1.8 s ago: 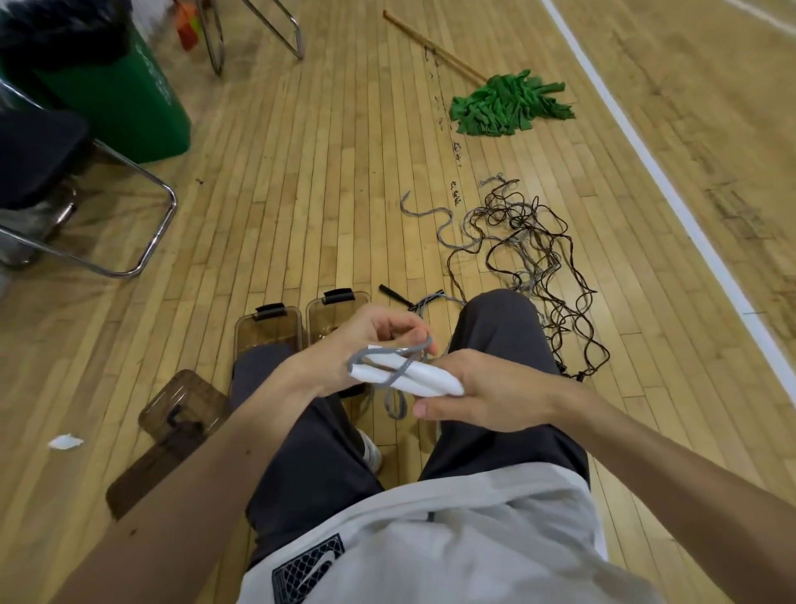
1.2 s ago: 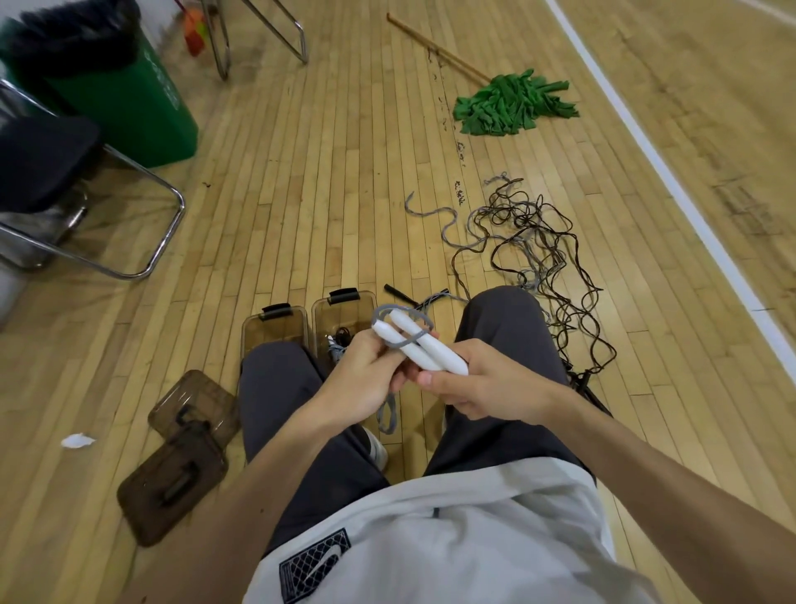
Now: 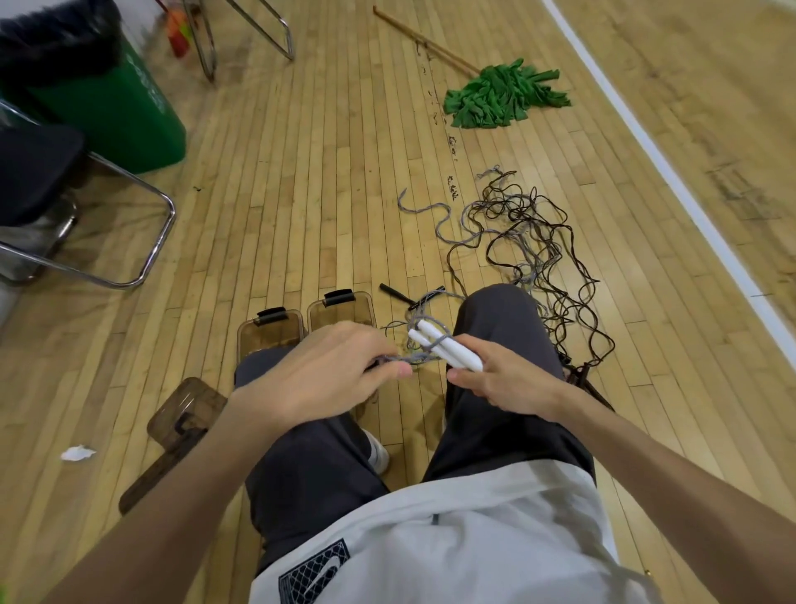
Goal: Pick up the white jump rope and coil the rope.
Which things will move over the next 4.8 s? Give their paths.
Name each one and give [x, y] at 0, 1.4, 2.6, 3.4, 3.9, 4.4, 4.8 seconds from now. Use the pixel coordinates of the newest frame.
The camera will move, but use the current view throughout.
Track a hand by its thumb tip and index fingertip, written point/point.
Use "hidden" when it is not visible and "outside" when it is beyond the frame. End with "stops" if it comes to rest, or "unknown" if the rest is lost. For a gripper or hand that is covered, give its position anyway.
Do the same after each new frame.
white-handled jump rope with gray cord: [442, 345] [436, 328] [427, 392] [391, 393] [415, 331] [440, 318] [436, 333]
left hand: [415, 363]/[386, 376] [418, 325]/[420, 362] [412, 389]/[404, 390] [425, 359]/[411, 365] [401, 317]/[420, 334] [412, 351]/[413, 363] [405, 358]/[396, 370]
right hand: [445, 372]/[432, 356] [428, 358]/[420, 359] [415, 415]/[436, 425] [408, 446]/[431, 440] [423, 360]/[398, 364] [428, 345]/[439, 365] [426, 358]/[432, 372]

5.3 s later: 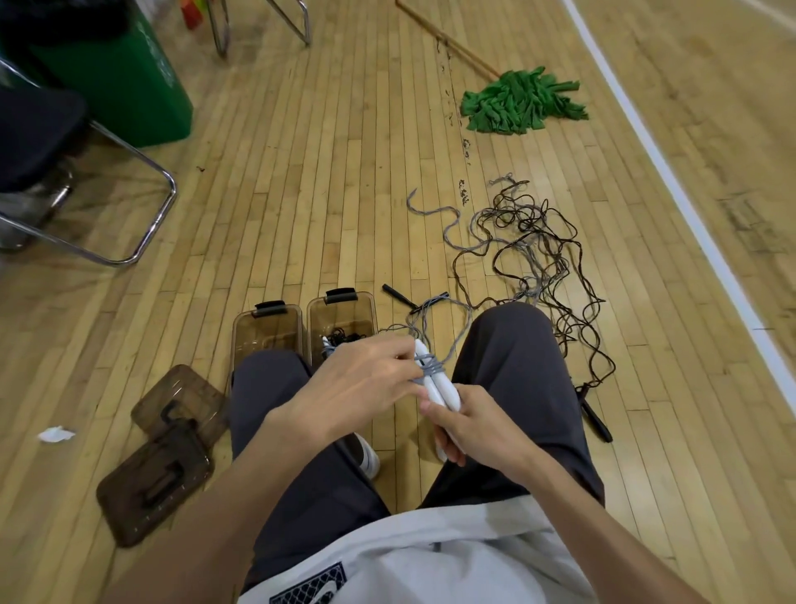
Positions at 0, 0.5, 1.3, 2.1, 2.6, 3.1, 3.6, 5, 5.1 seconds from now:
white-handled jump rope with gray cord: [434, 377] [413, 432] [415, 425] [468, 347] [453, 364] [431, 417] [424, 435] [438, 375] [451, 364]
left hand: [430, 383]/[412, 389] [445, 428]/[430, 408] [457, 397]/[443, 409] [426, 379]/[416, 414] [448, 382]/[423, 387] [453, 401]/[446, 388] [448, 406]/[454, 398] [434, 382]/[451, 394] [433, 378]/[445, 403]
right hand: [420, 401]/[430, 421] [423, 461]/[449, 471] [428, 463]/[457, 471] [460, 378]/[475, 389] [450, 397]/[460, 403] [445, 447]/[463, 456] [439, 471]/[469, 480] [437, 403]/[452, 429] [447, 390]/[450, 412]

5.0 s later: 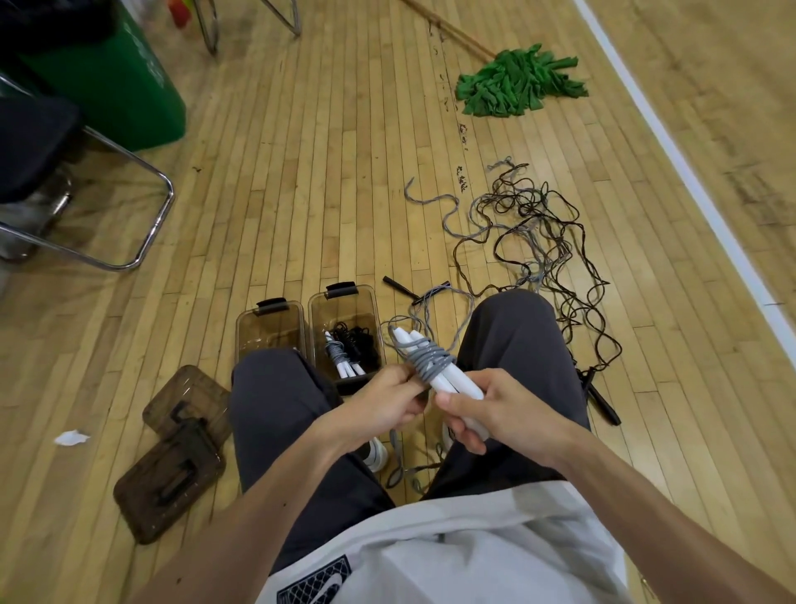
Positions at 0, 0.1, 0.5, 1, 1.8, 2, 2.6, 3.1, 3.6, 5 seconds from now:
white-handled jump rope with gray cord: [433, 366] [446, 355] [453, 357] [453, 400] [414, 457] [411, 440] [426, 369] [444, 347] [439, 350] [448, 388]
left hand: [430, 373]/[448, 385] [429, 370]/[442, 394] [446, 399]/[433, 416] [439, 405]/[430, 396] [469, 432]/[444, 402] [476, 405]/[441, 398] [418, 373]/[430, 375] [431, 369]/[440, 393] [434, 364]/[436, 389] [440, 392]/[429, 388]
right hand: [432, 395]/[447, 420] [442, 381]/[446, 403] [447, 382]/[453, 400] [443, 418]/[457, 430] [441, 492]/[462, 500] [432, 473]/[448, 480] [427, 415]/[432, 422] [436, 382]/[440, 392] [445, 415]/[437, 405] [443, 413]/[458, 421]

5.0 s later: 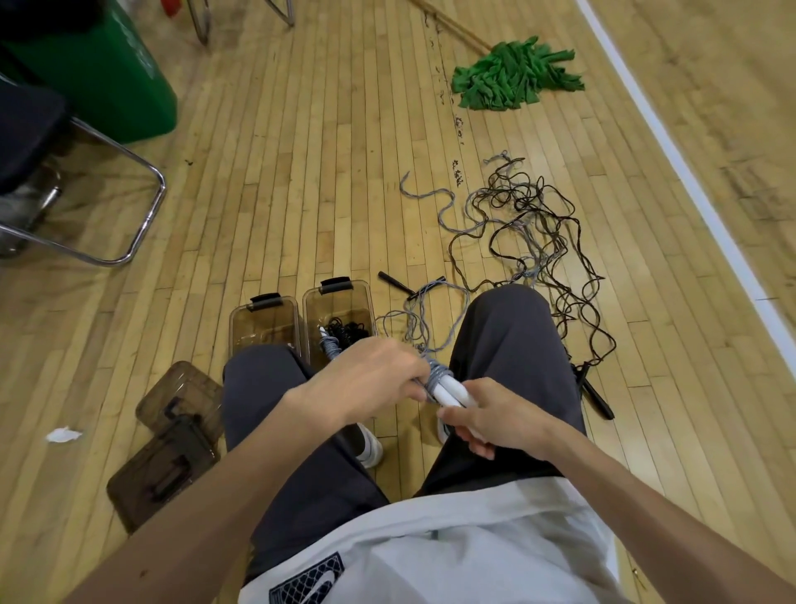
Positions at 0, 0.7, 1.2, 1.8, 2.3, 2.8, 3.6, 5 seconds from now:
white-handled jump rope with gray cord: [442, 384] [407, 436] [412, 367] [447, 342] [441, 357] [419, 436] [417, 378] [431, 413]
left hand: [433, 388]/[422, 384] [451, 416]/[449, 400] [424, 366]/[437, 371] [451, 392]/[454, 400] [438, 377]/[418, 383] [459, 433]/[442, 400] [432, 376]/[443, 385] [452, 416]/[445, 401]
right hand: [437, 409]/[452, 417] [433, 472]/[463, 477] [424, 415]/[428, 417] [448, 380]/[458, 391] [444, 392]/[455, 401] [445, 467]/[470, 477] [441, 436]/[436, 434] [445, 434]/[463, 446]

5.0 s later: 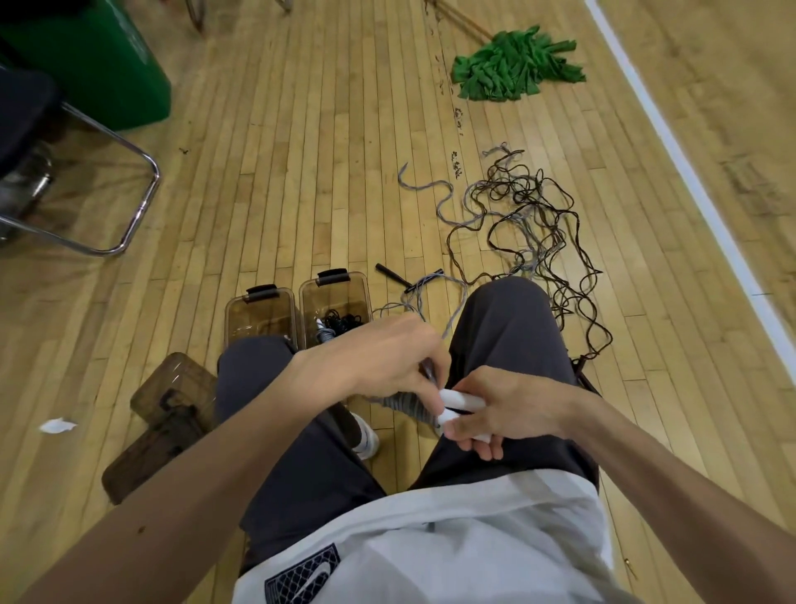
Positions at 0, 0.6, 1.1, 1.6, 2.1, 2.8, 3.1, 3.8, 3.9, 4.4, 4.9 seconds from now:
white-handled jump rope with gray cord: [429, 405] [410, 373] [440, 330] [447, 352] [448, 404] [411, 446] [412, 395] [456, 325] [452, 332] [445, 380] [414, 419]
left hand: [451, 408]/[443, 393] [447, 366]/[443, 372] [439, 358]/[445, 388] [446, 396]/[424, 410] [449, 418]/[434, 386] [461, 460]/[454, 406] [464, 388]/[444, 393] [447, 377]/[428, 406] [446, 383]/[420, 402] [452, 378]/[440, 360] [451, 410]/[435, 393]
right hand: [443, 425]/[461, 438] [435, 413]/[428, 415] [448, 359]/[447, 373] [455, 376]/[468, 392] [457, 429]/[483, 439] [438, 475]/[453, 457] [434, 438]/[447, 436] [455, 371]/[475, 371] [455, 376]/[471, 375] [437, 409]/[461, 416] [443, 454]/[438, 443]

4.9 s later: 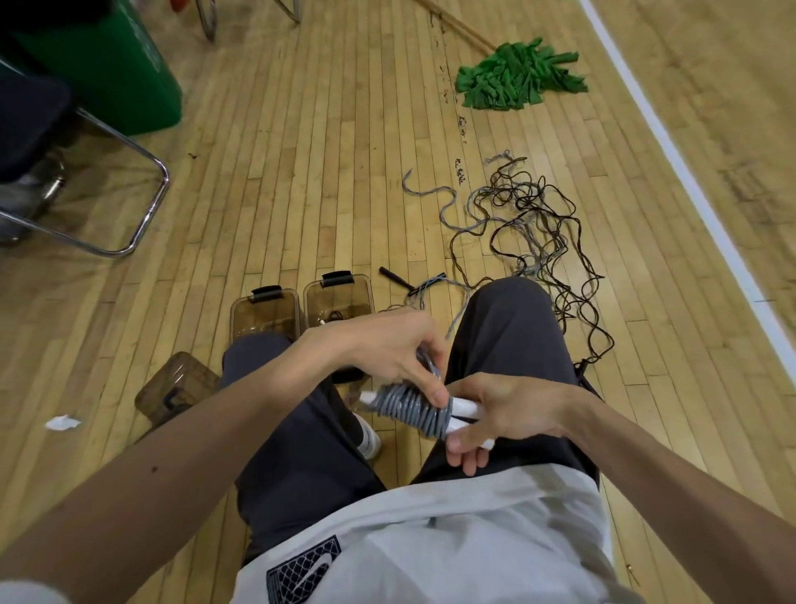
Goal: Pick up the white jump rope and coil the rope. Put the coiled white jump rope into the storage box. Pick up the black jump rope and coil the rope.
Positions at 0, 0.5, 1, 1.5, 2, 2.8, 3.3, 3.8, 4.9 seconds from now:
white-handled jump rope with gray cord: [417, 410] [412, 386] [433, 355] [416, 355] [326, 316] [245, 349] [275, 347] [272, 350] hidden
left hand: [453, 400]/[438, 385] [463, 362]/[445, 380] [426, 365]/[435, 381] [406, 361]/[401, 378] [318, 335]/[331, 323] [257, 346]/[261, 356] [273, 349]/[271, 349] [271, 351]/[262, 345] [453, 325]/[450, 323]
right hand: [444, 444]/[440, 434] [422, 431]/[421, 423] [439, 342]/[430, 380] [420, 348]/[426, 375] [321, 328]/[352, 317] [259, 356]/[254, 345] [276, 355]/[275, 358] [273, 357]/[271, 362] [475, 333]/[475, 334]

